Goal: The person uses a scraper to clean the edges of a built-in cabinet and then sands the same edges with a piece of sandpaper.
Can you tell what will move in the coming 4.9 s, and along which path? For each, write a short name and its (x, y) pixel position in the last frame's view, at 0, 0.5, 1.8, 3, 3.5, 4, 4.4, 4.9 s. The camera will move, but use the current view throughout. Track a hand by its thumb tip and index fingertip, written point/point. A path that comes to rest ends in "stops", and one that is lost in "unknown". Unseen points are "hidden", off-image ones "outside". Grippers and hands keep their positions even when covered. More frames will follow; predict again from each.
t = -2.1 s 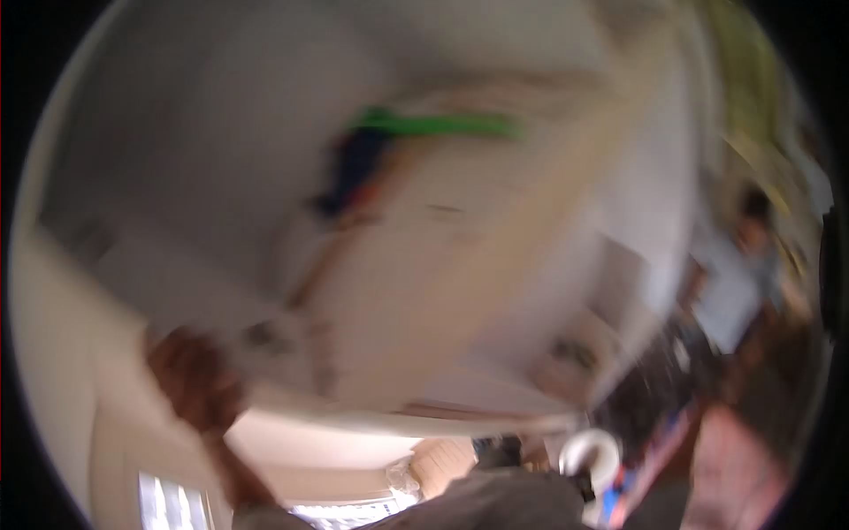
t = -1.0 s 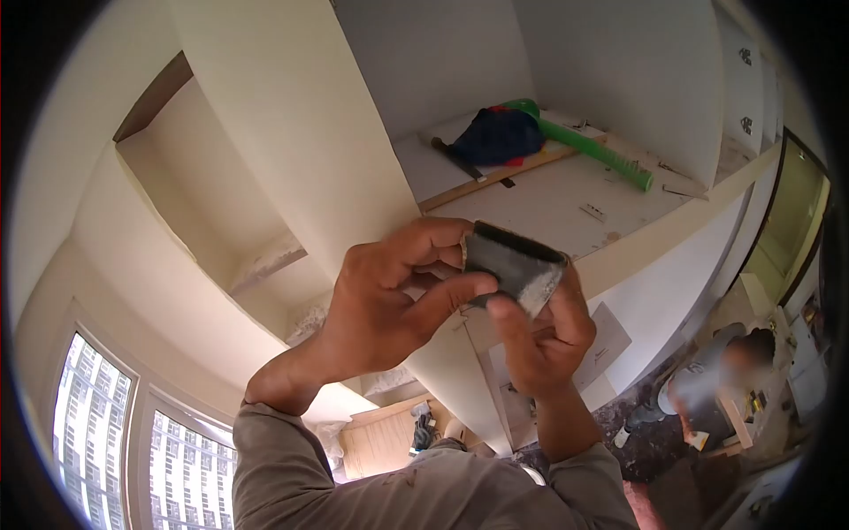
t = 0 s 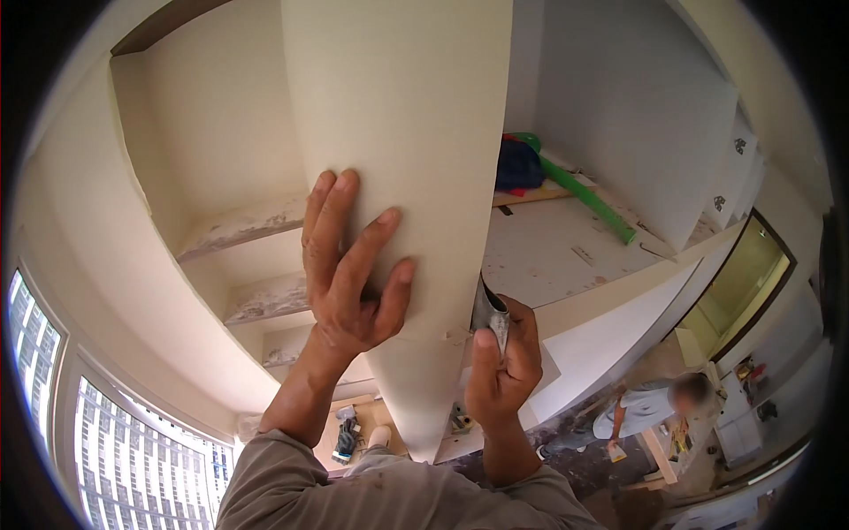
folded dark sandpaper: (490, 311) (514, 233) outside outside outside outside outside outside
right hand: (476, 329)/(488, 297) (488, 260)/(502, 234) (528, 23)/(530, 29) outside outside/(553, 3) outside outside outside/(553, 8)

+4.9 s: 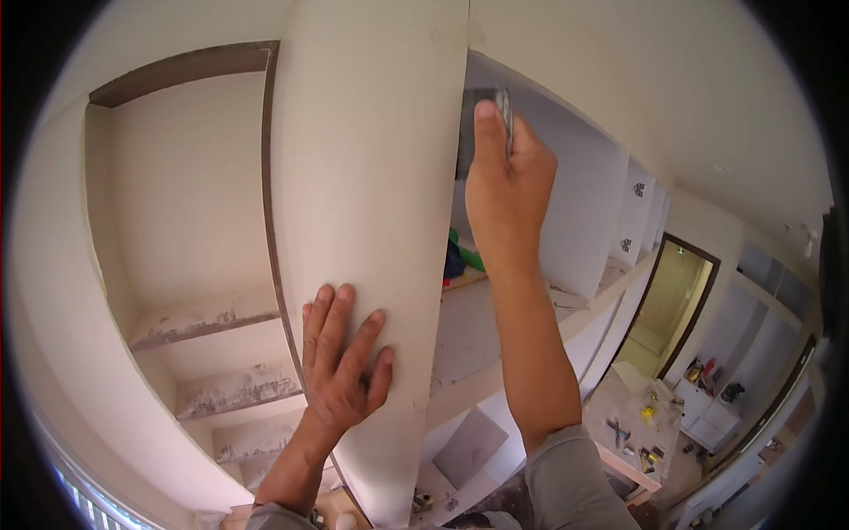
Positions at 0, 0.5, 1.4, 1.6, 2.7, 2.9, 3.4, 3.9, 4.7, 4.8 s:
folded dark sandpaper: (483, 127) (473, 225) (451, 137) (574, 158) (472, 123) (481, 91) (482, 87) (474, 144) (451, 321) (456, 294)
left hand: (378, 351)/(374, 315) (376, 351)/(373, 314) (380, 352)/(379, 318) (313, 341)/(275, 293) (318, 265)/(283, 211) (318, 265)/(283, 210) (312, 264)/(278, 209) (315, 263)/(281, 209) stops
right hand: (482, 120)/(477, 158) (474, 218)/(465, 229) (472, 115)/(466, 153) (546, 150)/(523, 155) (469, 141)/(466, 110) (475, 104)/(464, 83) (475, 88)/(468, 118) (474, 143)/(462, 169) (454, 327)/(447, 309) (456, 316)/(447, 303)

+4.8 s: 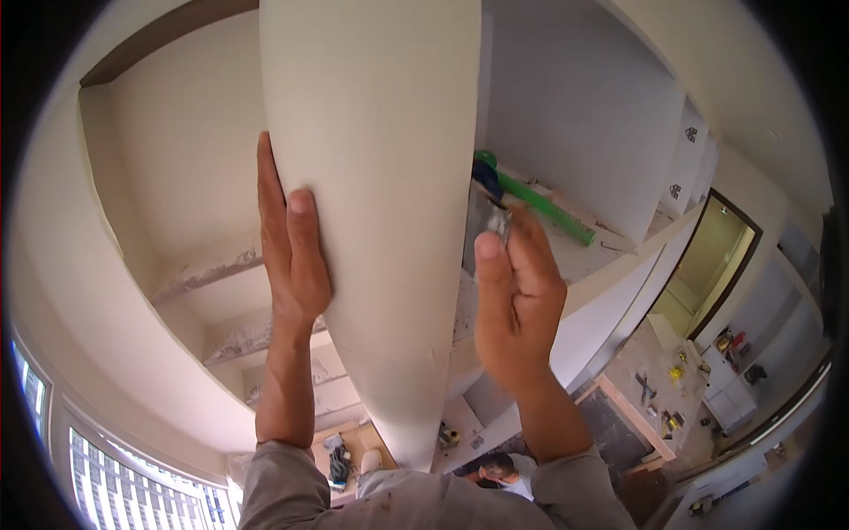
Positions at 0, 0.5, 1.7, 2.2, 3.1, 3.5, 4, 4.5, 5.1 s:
folded dark sandpaper: (486, 223) (464, 313) (527, 229) (469, 345) (488, 350) (501, 361) (509, 384) (494, 363) (497, 344)
left hand: (295, 191)/(272, 135) (288, 187)/(272, 132) (463, 293)/(457, 242) (451, 289)/(455, 255) (468, 314)/(489, 289) (462, 313)/(488, 290) (460, 302)/(492, 280) (458, 285)/(495, 265) (459, 259)/(501, 238)
right hand: (483, 251)/(474, 233) (475, 318)/(472, 285) (521, 253)/(531, 225) (459, 369)/(462, 332) (458, 365)/(478, 334) (462, 367)/(479, 337) (463, 375)/(476, 347) (462, 365)/(480, 335) (462, 346)/(476, 326)

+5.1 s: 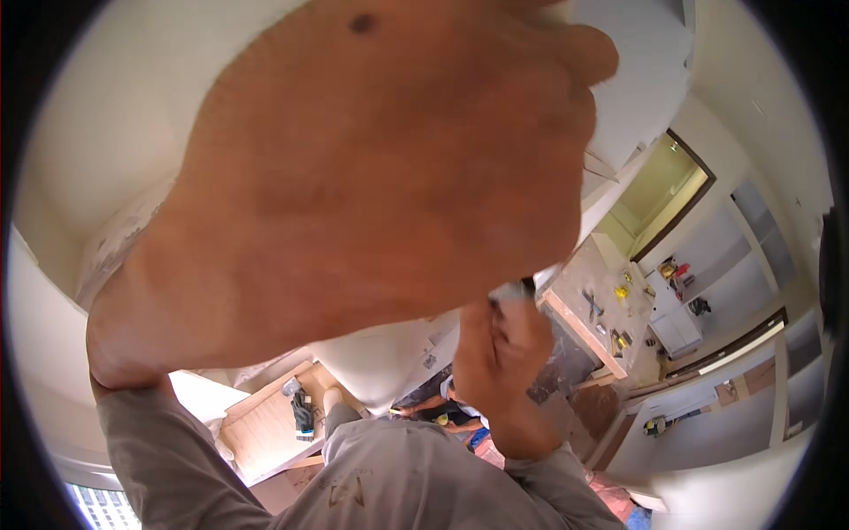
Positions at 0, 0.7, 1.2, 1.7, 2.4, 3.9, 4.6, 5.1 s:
folded dark sandpaper: (515, 289) (514, 218) (538, 184) (581, 80) hidden hidden hidden outside
left hand: (497, 160)/(567, 132) (495, 30)/(604, 2) unknown
right hand: (465, 295)/(479, 263) (497, 243)/(498, 182) (546, 164)/(524, 106) (585, 72)/(544, 50) outside unknown

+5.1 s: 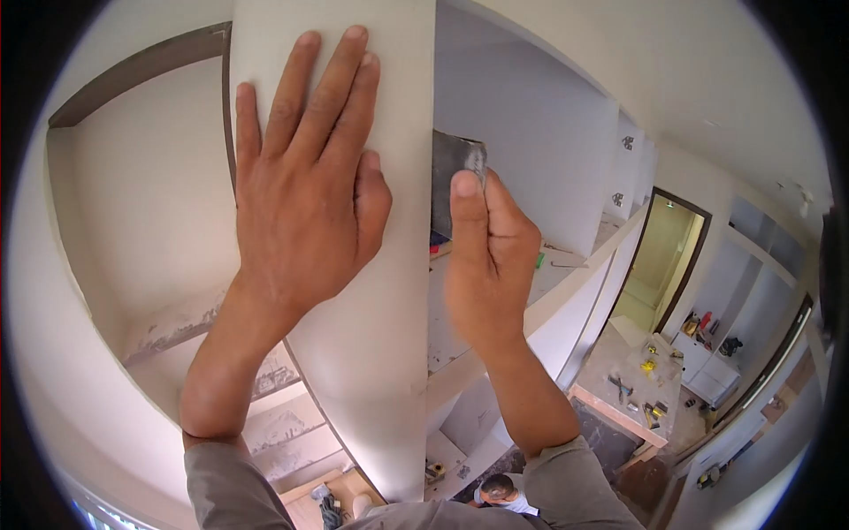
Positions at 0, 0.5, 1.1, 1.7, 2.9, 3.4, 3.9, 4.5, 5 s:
folded dark sandpaper: (458, 179) (442, 316) (484, 293) (486, 294) (444, 48) (453, 21) (493, 171) (503, 190) (499, 192)
left hand: (338, 158)/(372, 57) (321, 139)/(355, 67) (410, 377)/(429, 350) (420, 85)/(435, 66) (344, 50)/outside (336, 49)/outside (382, 78)/(421, 24) (459, 191)/(500, 176) (455, 192)/(492, 177)
right hand: (462, 190)/(443, 192) (437, 328)/(436, 290) (491, 310)/(491, 277) (494, 308)/(490, 279) (444, 67)/(433, 45) (439, 43)/(440, 21) (493, 197)/(504, 157) (561, 230)/(554, 217) (439, 247)/(437, 246)

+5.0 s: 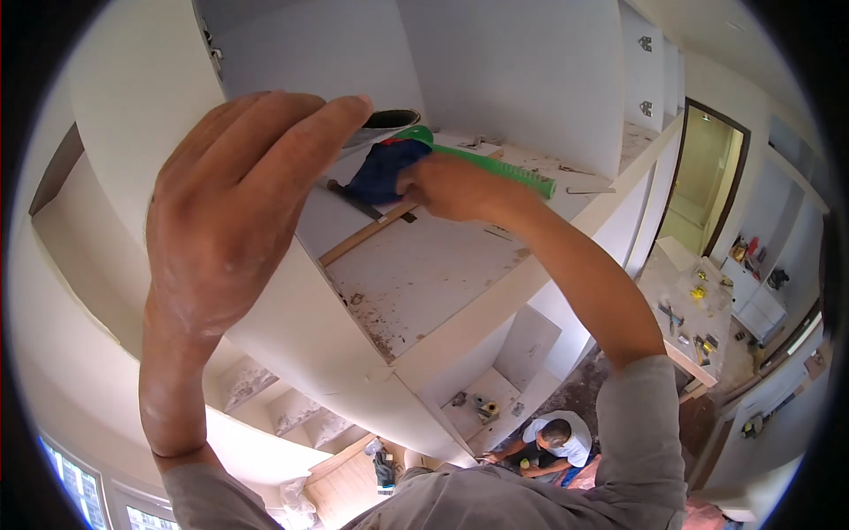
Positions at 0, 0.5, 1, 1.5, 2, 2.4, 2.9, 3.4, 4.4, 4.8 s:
folded dark sandpaper: (385, 126) (392, 119) (389, 120) (395, 117) (533, 348) (564, 369) (573, 392) (555, 388) (363, 450) (304, 450)
long metal scraper with pale wrapped handle: (353, 200) (353, 200) (345, 191) (520, 57) (718, 383) (586, 433) (571, 414) (574, 438) (358, 456) (311, 454)
left hand: (317, 150)/(355, 109) (314, 150)/(359, 106) (300, 152)/(359, 104) (309, 166)/(360, 115) (512, 352)/(517, 328) (547, 366)/(546, 354) (557, 388)/(558, 380) (541, 375)/(544, 369) (354, 471)/(331, 445) (294, 468)/(287, 462)
right hand: (407, 197)/(408, 195) (393, 177)/(389, 169) (377, 214)/(380, 203) (630, 50)/(623, 49) unknown

